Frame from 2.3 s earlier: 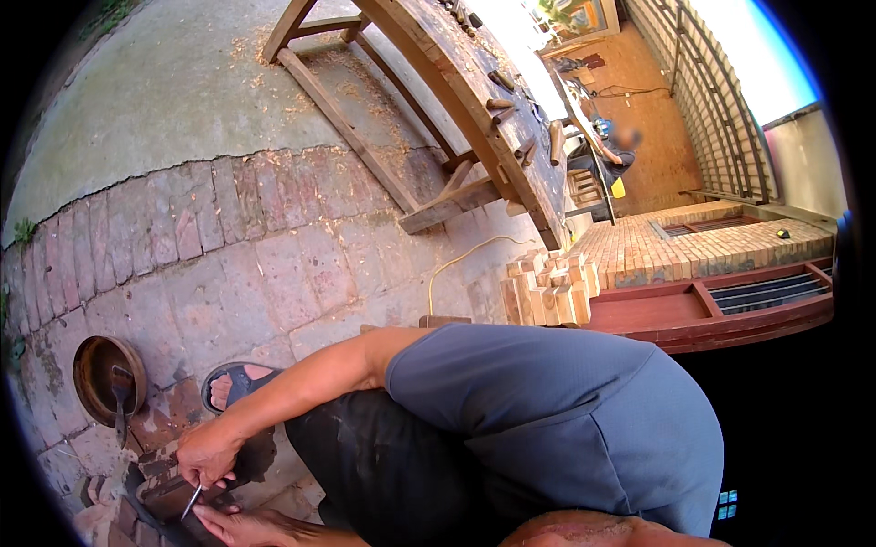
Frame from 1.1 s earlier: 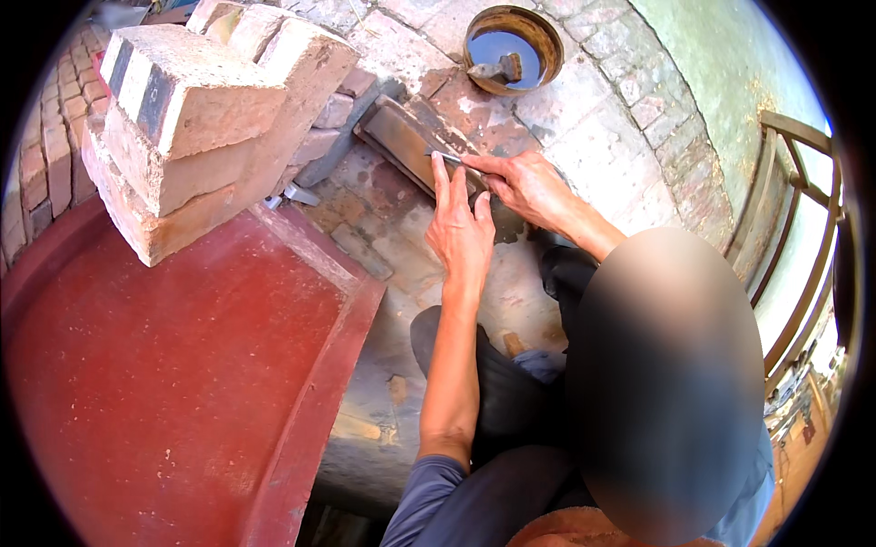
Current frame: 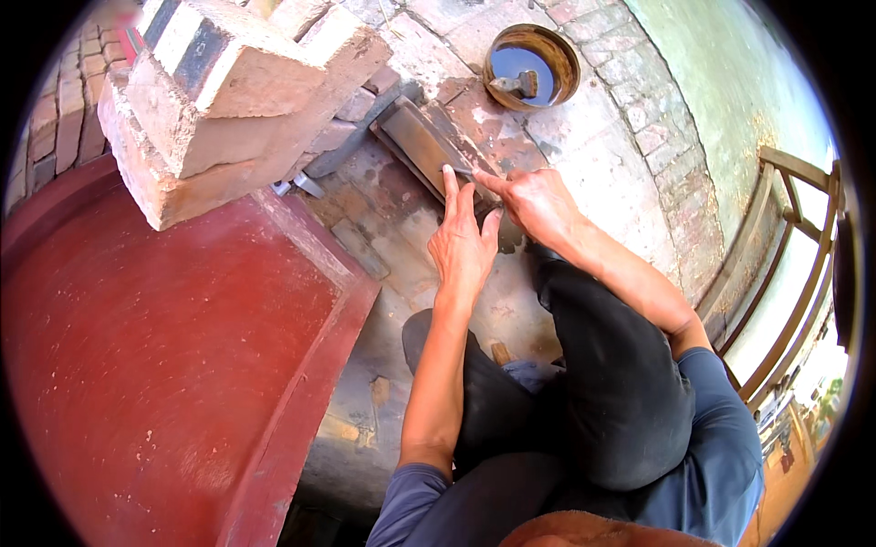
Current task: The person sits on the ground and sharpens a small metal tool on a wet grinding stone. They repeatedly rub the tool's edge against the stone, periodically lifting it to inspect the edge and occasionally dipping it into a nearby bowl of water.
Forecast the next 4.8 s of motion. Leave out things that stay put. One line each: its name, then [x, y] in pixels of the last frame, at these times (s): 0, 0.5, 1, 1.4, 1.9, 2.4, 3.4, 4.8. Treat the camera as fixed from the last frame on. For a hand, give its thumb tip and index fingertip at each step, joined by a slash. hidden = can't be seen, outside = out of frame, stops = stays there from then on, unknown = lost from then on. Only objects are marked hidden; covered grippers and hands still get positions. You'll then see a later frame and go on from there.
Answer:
carving gouge with dark rounded wooden handle: [482, 179] [466, 157] [487, 187] [473, 178] [475, 181] [599, 151] [692, 440] [707, 407]
left hand: [489, 207]/[466, 179] [480, 193]/[459, 166] [494, 211]/[476, 194] [484, 198]/[469, 182] [486, 200]/[470, 185] [508, 277]/[505, 260] [715, 453]/[718, 432] [719, 409]/[722, 395]
right hand: [503, 195]/[478, 167] [488, 182]/[471, 161] [503, 194]/[480, 169] [493, 186]/[478, 168] [495, 189]/[476, 168] [597, 169]/[593, 151] [674, 430]/[680, 422] [693, 400]/[698, 393]

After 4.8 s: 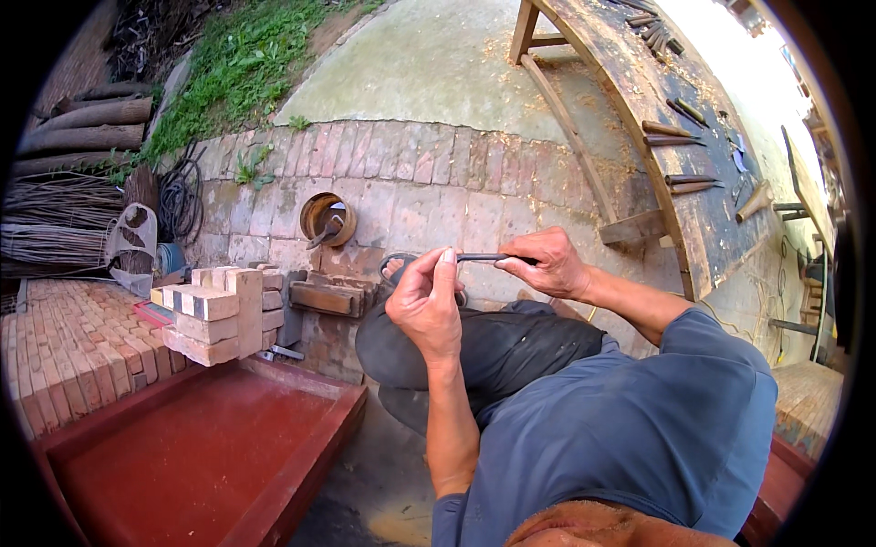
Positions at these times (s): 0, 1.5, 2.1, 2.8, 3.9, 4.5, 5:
carving gouge with dark rounded wooden handle: [493, 257] [500, 275] [504, 278] [617, 185] [695, 172] [686, 175] [686, 175]
left hand: [444, 254]/[444, 246] [462, 260]/[453, 247] [449, 256]/[439, 252] [411, 247]/[414, 241] [417, 244]/[421, 240] [423, 240]/[428, 237] [424, 240]/[428, 235]
right hand: [499, 266]/[502, 258] [501, 273]/[503, 303] [493, 274]/[495, 299] [582, 165]/[577, 180] [687, 159]/[691, 166] [675, 123]/[680, 140] [657, 109]/[667, 123]

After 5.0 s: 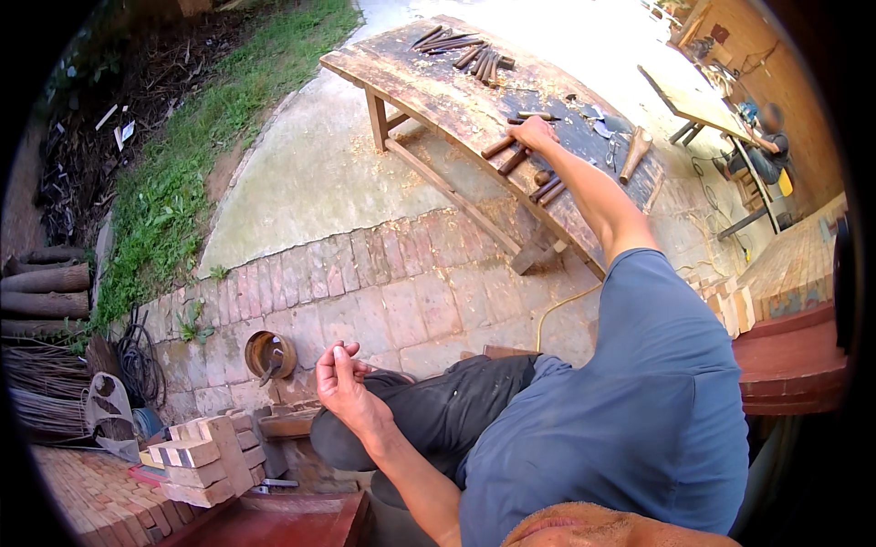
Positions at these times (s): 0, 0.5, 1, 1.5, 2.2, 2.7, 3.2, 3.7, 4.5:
carving chisel with light brown wooden handle: [511, 139] [494, 139] [301, 387] [276, 422] [294, 408] [301, 416] stops
left hand: [336, 347]/[339, 342] [343, 340]/[346, 335] [317, 392]/[307, 384] [289, 423]/[287, 413] [336, 432]/[324, 431] [341, 417]/[330, 414] [332, 424]/[310, 415] [340, 421]/[303, 418] [330, 420]/[309, 418]
right hand: [511, 131]/[526, 138] [491, 132]/[498, 145] [361, 362]/[365, 348] [324, 410]/[303, 407] [318, 404]/[309, 405] [328, 408]/[318, 410] [323, 412]/[315, 411] [318, 415]/[312, 415] [328, 410]/[322, 409]

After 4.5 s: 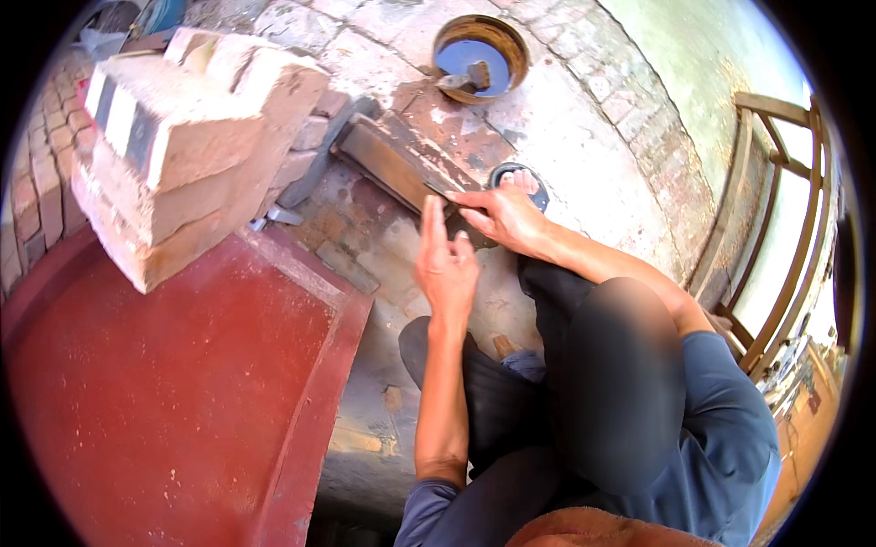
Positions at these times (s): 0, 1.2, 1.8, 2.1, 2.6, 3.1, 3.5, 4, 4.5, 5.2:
carving chisel with light brown wooden handle: [458, 202] [438, 196] [442, 201] [437, 198] [445, 202] [446, 196] [447, 198] [457, 202] [461, 206] [453, 202]
small worn paintbrush: [465, 78] [381, 214] [387, 206] [388, 218] [419, 165] [456, 75] stops
left hand: [459, 227]/[432, 192] [349, 269]/[343, 258] [362, 258]/[354, 249] [356, 266]/[351, 257] [370, 218]/[359, 205] [435, 92]/[419, 88] [457, 225]/[429, 182] [472, 226]/[426, 180] [484, 245]/[435, 192] [479, 227]/[424, 180]
right hand: [468, 211]/[454, 194] [448, 208]/[432, 192] [451, 212]/[434, 197] [447, 207]/[430, 192] [447, 209]/[430, 192] [454, 212]/[434, 201] [454, 208]/[442, 196] [452, 204]/[437, 185] [466, 220]/[444, 195] [457, 205]/[437, 185]

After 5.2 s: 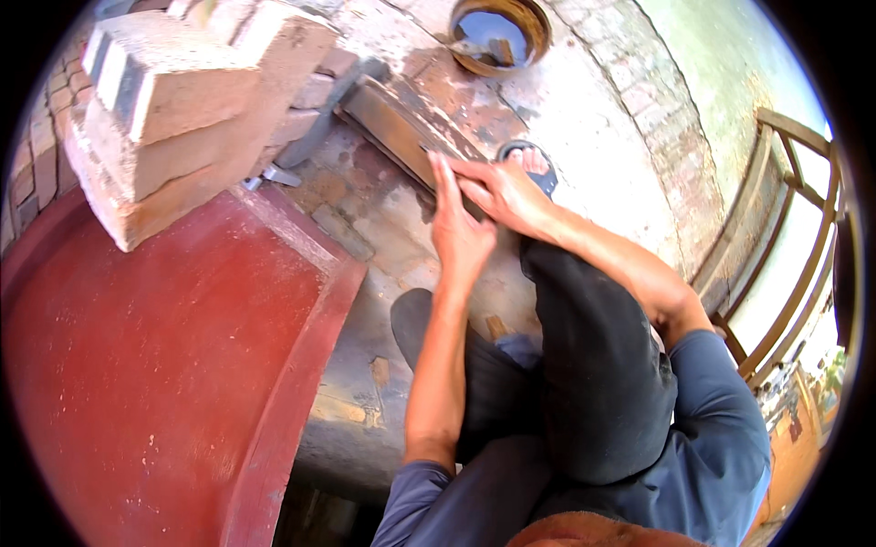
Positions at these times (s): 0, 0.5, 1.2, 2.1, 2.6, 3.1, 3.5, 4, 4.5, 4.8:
carving chisel with light brown wooden handle: [460, 174] [445, 157] [457, 174] [442, 155] [456, 169] [441, 152] [439, 154] [458, 169] [429, 146] [464, 174]
left hand: [485, 202]/[432, 148] [482, 204]/[429, 149] [481, 212]/[433, 156] [488, 200]/[425, 139] [489, 211]/[429, 146] [482, 202]/[425, 142] [480, 204]/[425, 141] [482, 211]/[428, 146] [476, 187]/[412, 130] [494, 218]/[443, 159]
right hand: [464, 177]/[445, 155] [455, 172]/[437, 150] [463, 184]/[447, 162] [447, 168]/[435, 148] [454, 174]/[443, 154] [445, 169]/[433, 145] [444, 166]/[432, 146] [450, 171]/[438, 148] [434, 156]/[424, 139] [468, 185]/[452, 163]

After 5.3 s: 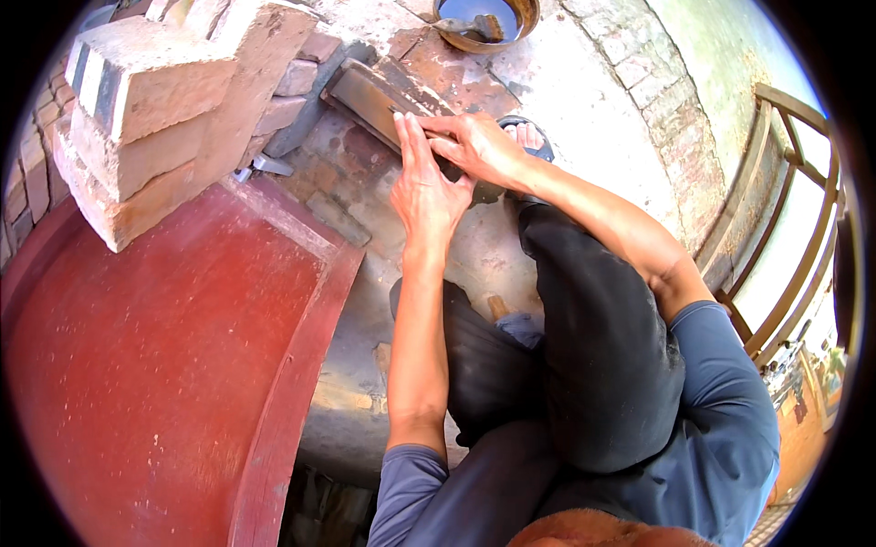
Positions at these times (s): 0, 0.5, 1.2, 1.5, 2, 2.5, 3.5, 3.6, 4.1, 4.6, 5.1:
carving chisel with light brown wooden handle: [428, 133] [449, 149] [455, 156] [450, 150] [462, 156] [450, 150] [445, 144] [466, 164] [449, 153] [458, 163] [445, 150]
left hand: [479, 179]/[412, 120] [485, 187]/[419, 127] [480, 195]/[428, 132] [484, 197]/[429, 134] [490, 198]/[433, 136] [485, 195]/[427, 136] [489, 193]/[427, 132] [495, 208]/[439, 142] [492, 200]/[433, 137] [486, 205]/[430, 142] [486, 194]/[425, 133]
right hand: [437, 145]/[422, 124] [446, 153]/[430, 131] [455, 160]/[438, 137] [454, 162]/[437, 138] [461, 163]/[445, 138] [455, 163]/[439, 139] [457, 160]/[439, 136] [469, 168]/[450, 145] [462, 165]/[445, 140] [461, 168]/[441, 143] [454, 160]/[436, 136]

